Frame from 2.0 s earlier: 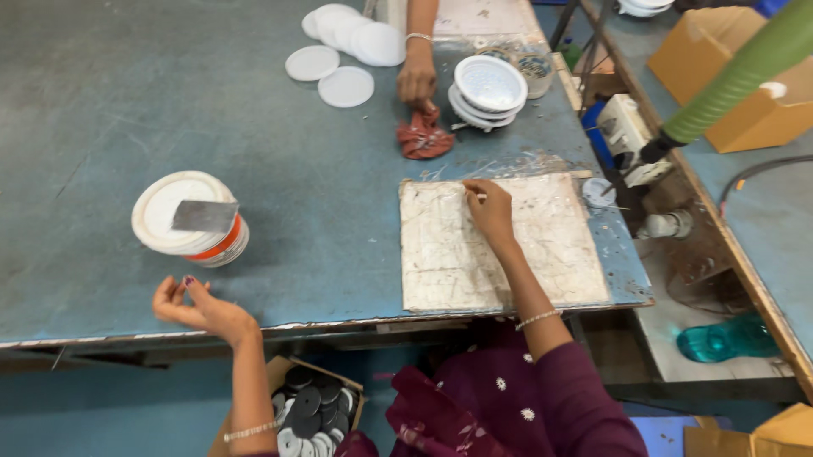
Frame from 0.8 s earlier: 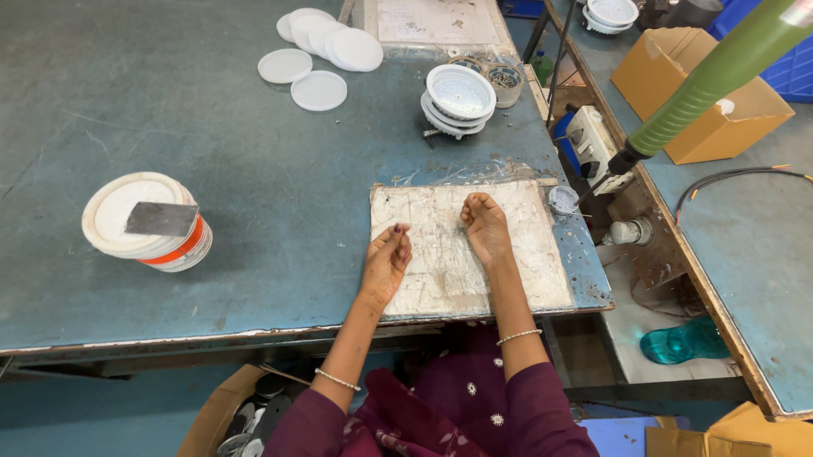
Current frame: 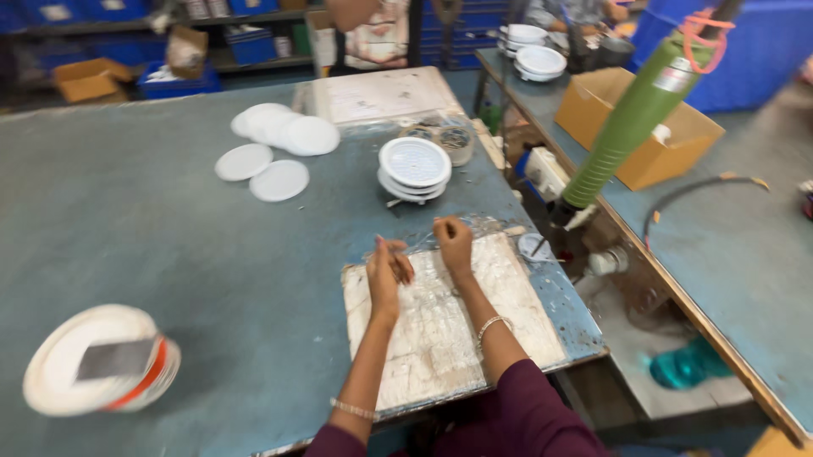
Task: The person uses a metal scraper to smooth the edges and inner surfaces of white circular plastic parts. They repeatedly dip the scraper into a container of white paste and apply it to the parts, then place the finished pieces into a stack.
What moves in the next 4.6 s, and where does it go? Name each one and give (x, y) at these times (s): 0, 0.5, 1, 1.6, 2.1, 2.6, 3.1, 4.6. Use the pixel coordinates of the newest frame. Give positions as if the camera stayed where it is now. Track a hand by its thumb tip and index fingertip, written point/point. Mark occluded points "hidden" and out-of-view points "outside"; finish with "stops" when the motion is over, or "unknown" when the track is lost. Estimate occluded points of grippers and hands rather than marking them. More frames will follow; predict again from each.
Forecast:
left hand: (377, 245)/(402, 253) (392, 216)/(414, 233) (432, 222)/(437, 232) (432, 216)/(432, 249) (436, 219)/(436, 240) (380, 345)/(383, 349) (381, 380)/(379, 389) (390, 366)/(391, 377)
right hand: (440, 221)/(439, 231) (447, 221)/(451, 236) (438, 222)/(436, 239) (438, 220)/(437, 247) (442, 224)/(444, 247) (444, 230)/(449, 248) (436, 232)/(440, 246) (446, 223)/(449, 229)

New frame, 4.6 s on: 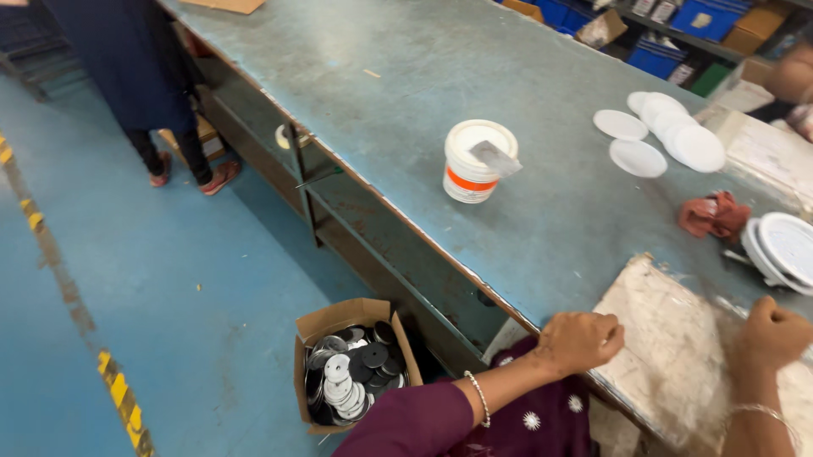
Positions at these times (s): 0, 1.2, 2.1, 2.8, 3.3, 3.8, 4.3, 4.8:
left hand: (621, 331)/(607, 339) (585, 295)/(579, 310) (713, 285)/(697, 302) (597, 321)/(579, 330) (692, 318)/(694, 302) (677, 375)/(689, 383) (664, 367)/(683, 418) (679, 327)/(681, 350)
right hand: (771, 306)/(761, 315) (725, 262)/(706, 276) (793, 289)/(771, 293) outside/(805, 331) (655, 335)/(663, 322) (573, 378)/(578, 361) (617, 393)/(656, 374) (737, 361)/(782, 342)

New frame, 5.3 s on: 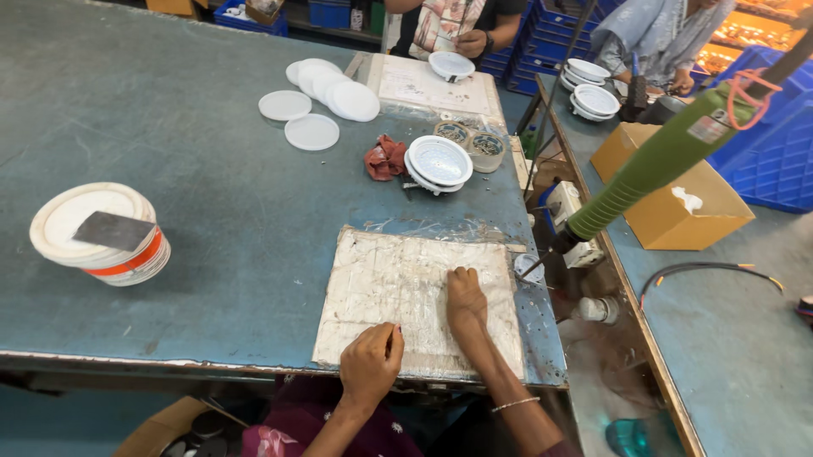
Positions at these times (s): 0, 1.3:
right hand: (460, 288)/(451, 279) (497, 238)/(481, 235)

